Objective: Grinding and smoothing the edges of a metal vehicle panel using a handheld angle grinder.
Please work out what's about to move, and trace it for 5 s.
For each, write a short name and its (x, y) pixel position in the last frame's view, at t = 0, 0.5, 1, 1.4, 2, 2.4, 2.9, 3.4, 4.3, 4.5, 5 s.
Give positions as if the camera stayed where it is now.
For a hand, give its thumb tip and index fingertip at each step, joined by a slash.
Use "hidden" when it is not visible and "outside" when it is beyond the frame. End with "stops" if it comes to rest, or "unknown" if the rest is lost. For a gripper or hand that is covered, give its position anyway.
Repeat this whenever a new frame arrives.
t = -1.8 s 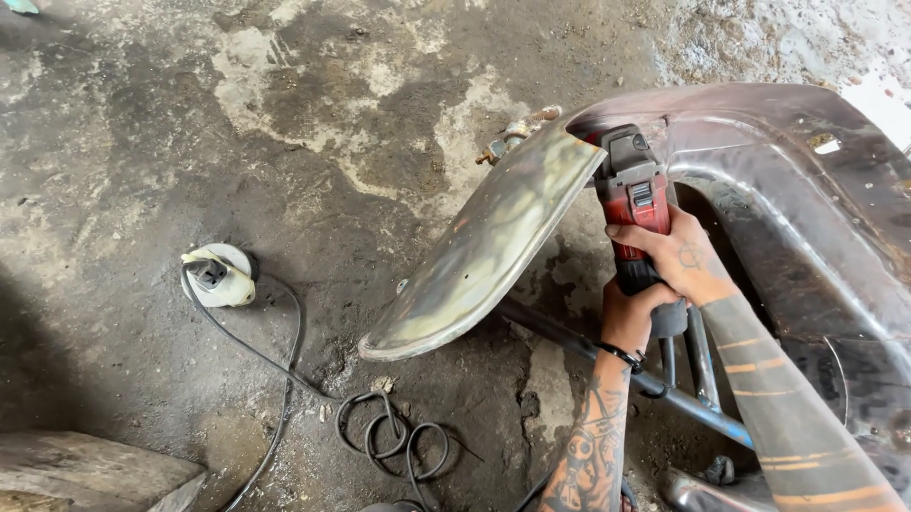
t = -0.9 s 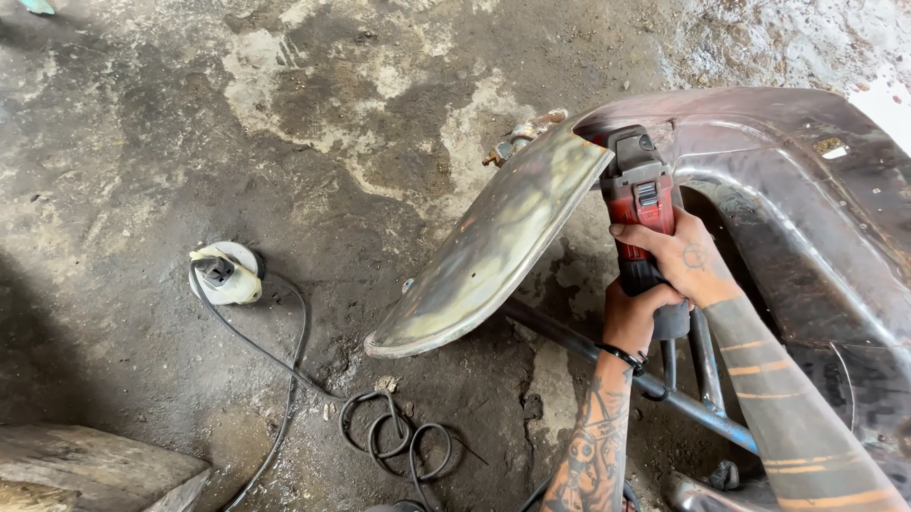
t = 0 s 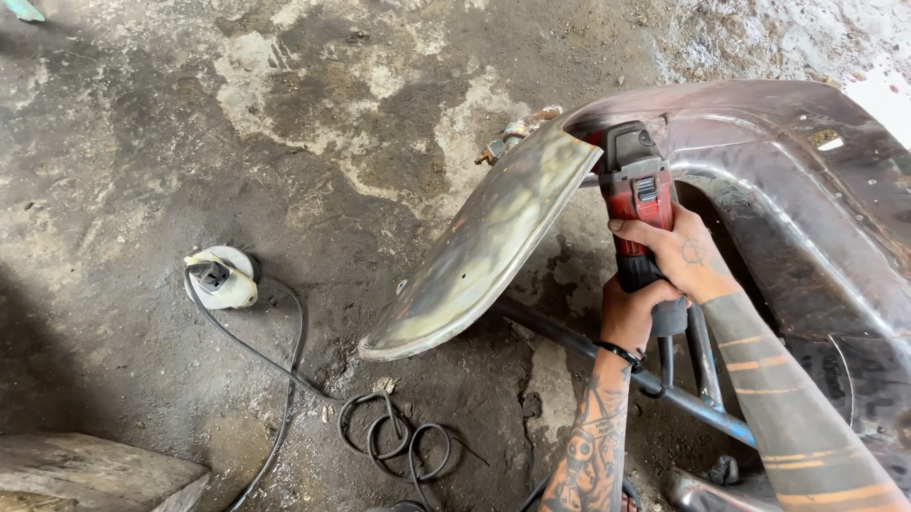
red and black angle grinder: (642, 216) (647, 216) (648, 213) (646, 212) (645, 212) (643, 212) (646, 211) (645, 214) (661, 213) (693, 218) (706, 202)
left hand: (682, 291)/(668, 283) (683, 293)/(673, 281) (686, 292)/(672, 279) (683, 291)/(669, 279) (678, 290)/(674, 291) (676, 290)/(675, 292) (677, 291)/(675, 292) (677, 291)/(675, 294) (704, 293)/(683, 277) (744, 294)/(733, 282) (758, 273)/(733, 254)
right hand: (610, 225)/(632, 228) (616, 224)/(636, 228) (620, 221)/(640, 228) (619, 218)/(636, 226) (620, 225)/(647, 235) (619, 223)/(637, 232) (620, 224)/(643, 233) (618, 225)/(636, 232) (633, 220)/(648, 231) (671, 226)/(688, 241) (685, 212)/(684, 213)

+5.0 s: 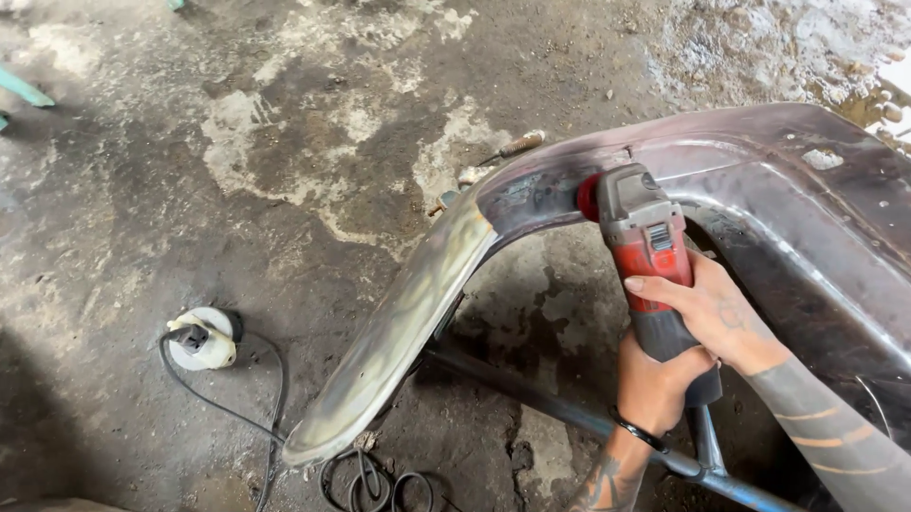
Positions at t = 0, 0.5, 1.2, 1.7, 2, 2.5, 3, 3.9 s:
red and black angle grinder: (656, 266) (648, 256) (648, 263) (641, 263) (649, 259) (596, 276) (561, 287) (560, 293)
left hand: (714, 344)/(694, 318) (701, 333)/(685, 320) (703, 338)/(688, 320) (690, 341)/(693, 332) (707, 340)/(685, 325) (664, 345)/(644, 325) (631, 354)/(609, 336) (627, 357)/(609, 331)
right hand: (630, 280)/(637, 275) (624, 262)/(633, 266) (628, 271)/(635, 270) (612, 273)/(630, 277) (616, 269)/(637, 272) (551, 290)/(575, 291) (529, 307)/(555, 304) (529, 315)/(554, 304)

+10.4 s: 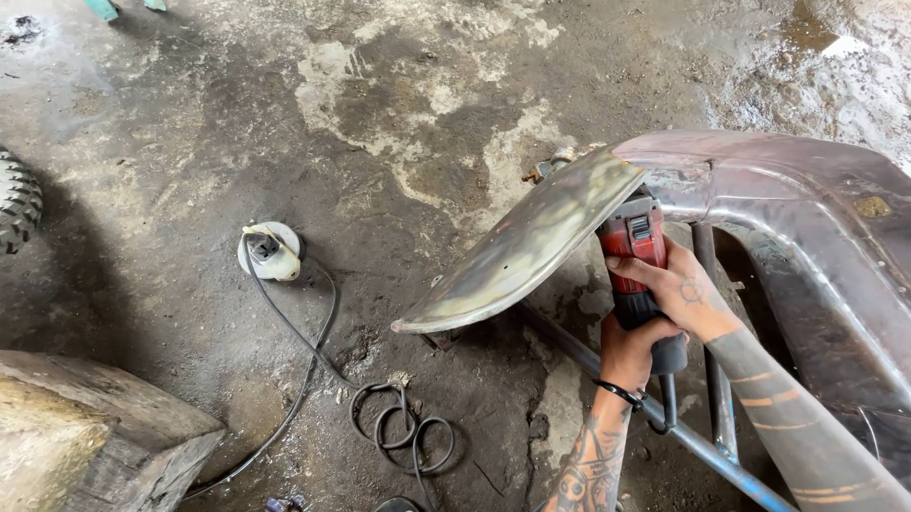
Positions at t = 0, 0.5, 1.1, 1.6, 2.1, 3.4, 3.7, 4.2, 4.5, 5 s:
red and black angle grinder: (638, 253) (632, 258) (638, 258) (640, 246) (630, 248) (619, 264) (619, 260) (620, 258) (614, 266) (614, 265)
right hand: (602, 263)/(624, 264) (595, 269)/(618, 266) (604, 269)/(627, 268) (608, 252)/(626, 261) (597, 255)/(614, 262) (581, 270)/(599, 271) (578, 269)/(597, 271) (571, 269)/(590, 273) stops

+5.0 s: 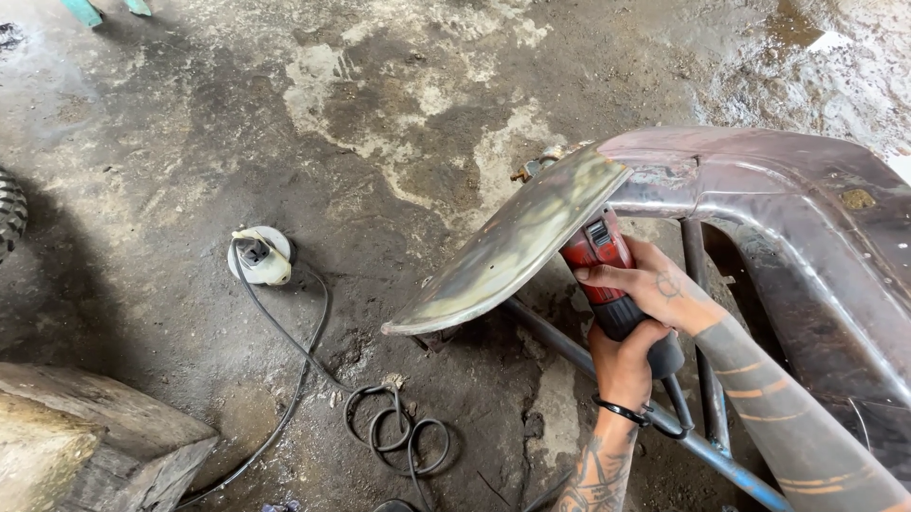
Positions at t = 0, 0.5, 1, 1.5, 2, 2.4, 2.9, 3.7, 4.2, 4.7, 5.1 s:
red and black angle grinder: (604, 262) (605, 262) (614, 249) (618, 247) (615, 252) (618, 256) (624, 248) (613, 254) (612, 249) (605, 242) (597, 245)
left hand: (667, 314)/(650, 305) (668, 316)/(651, 303) (669, 311)/(650, 301) (674, 307)/(653, 299) (674, 310)/(653, 301) (672, 313)/(649, 298) (674, 312)/(654, 300) (672, 323)/(658, 301) (677, 312)/(655, 292) (659, 312)/(632, 290) (646, 319)/(621, 300)
right hand: (558, 271)/(577, 268) (559, 270)/(582, 266) (584, 256)/(604, 260) (586, 254)/(606, 258) (578, 261)/(596, 263) (592, 262)/(609, 264) (587, 255)/(605, 258) (576, 284)/(623, 231) (581, 267)/(623, 229) (568, 261)/(605, 234) (566, 262)/(603, 239)

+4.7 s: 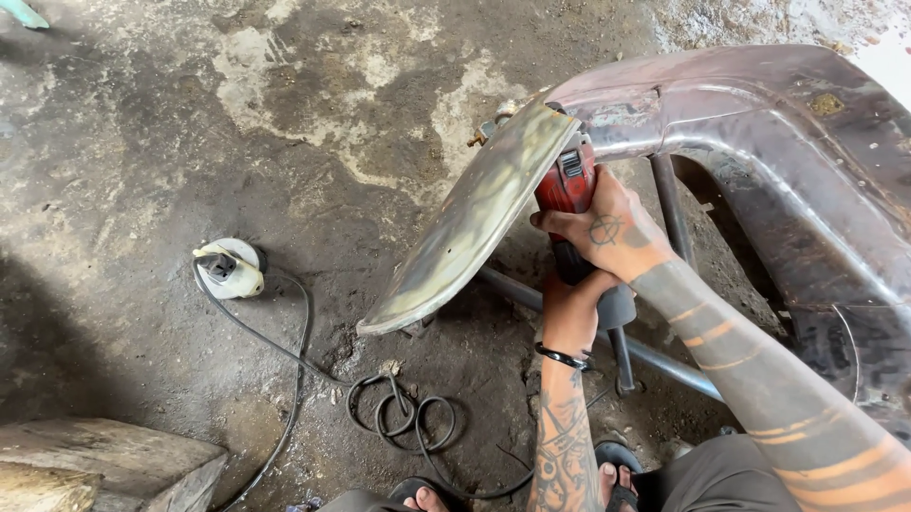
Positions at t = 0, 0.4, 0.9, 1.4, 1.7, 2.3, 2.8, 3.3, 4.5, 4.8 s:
red and black angle grinder: (569, 198) (562, 202) (554, 210) (554, 211) (551, 212) (566, 203) (567, 201) (553, 215) (550, 221) (546, 227)
left hand: (631, 262)/(604, 242) (620, 271)/(595, 254) (615, 284)/(597, 266) (607, 282)/(585, 259) (606, 284)/(583, 259) (616, 276)/(595, 256) (617, 275)/(594, 255) (610, 288)/(586, 264) (602, 298)/(588, 275) (601, 300)/(587, 277)
right hand: (536, 224)/(570, 188) (532, 226)/(568, 195) (523, 235)/(564, 203) (517, 233)/(550, 210) (520, 235)/(554, 210) (532, 224)/(565, 200) (535, 225)/(569, 199) (509, 235)/(540, 206) (508, 242)/(540, 212) (503, 241)/(533, 208)

